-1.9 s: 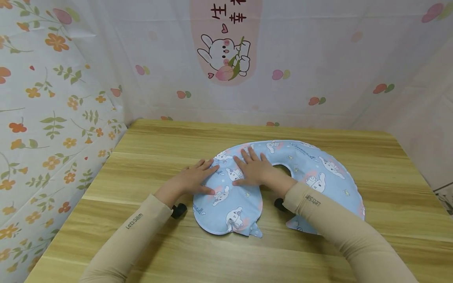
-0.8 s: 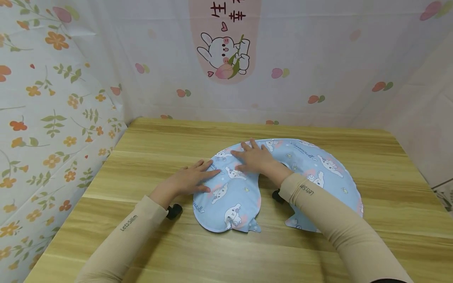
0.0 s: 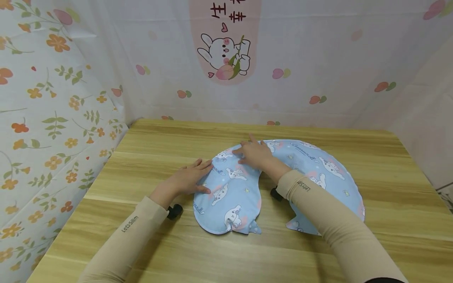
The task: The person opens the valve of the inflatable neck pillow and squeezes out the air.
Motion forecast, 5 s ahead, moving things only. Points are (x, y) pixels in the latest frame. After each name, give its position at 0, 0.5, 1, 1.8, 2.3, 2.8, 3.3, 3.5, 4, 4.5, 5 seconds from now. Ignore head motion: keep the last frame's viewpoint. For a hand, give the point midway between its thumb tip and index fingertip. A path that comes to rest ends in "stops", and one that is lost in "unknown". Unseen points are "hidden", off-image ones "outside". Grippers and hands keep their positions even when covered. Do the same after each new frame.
right hand: (237, 158) (246, 159) (251, 182) (239, 209) (235, 210) (235, 206) unknown

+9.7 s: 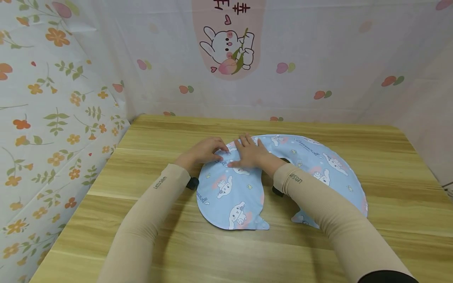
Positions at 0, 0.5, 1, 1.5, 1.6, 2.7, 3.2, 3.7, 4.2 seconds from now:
left hand: (228, 156) (228, 156) (229, 156) (228, 155) (229, 156) (220, 181) (223, 199) (217, 192) unknown
right hand: (234, 151) (235, 149) (236, 153) (233, 166) (233, 172) unknown

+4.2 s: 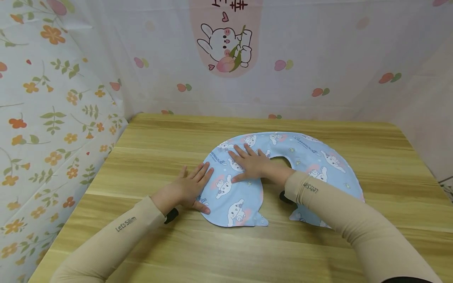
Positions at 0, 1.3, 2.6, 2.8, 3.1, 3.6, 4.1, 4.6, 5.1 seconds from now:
right hand: (232, 165) (229, 194) (227, 176) (227, 173) (227, 169) (228, 162) (229, 154) (230, 148) (233, 143)

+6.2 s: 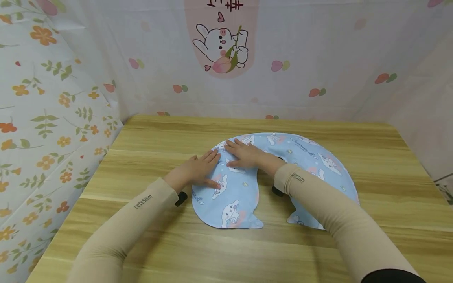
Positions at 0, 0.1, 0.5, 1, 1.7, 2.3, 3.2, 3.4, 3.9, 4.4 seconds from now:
left hand: (223, 170) (223, 171) (217, 175) (211, 178) (219, 154) (228, 151) stops

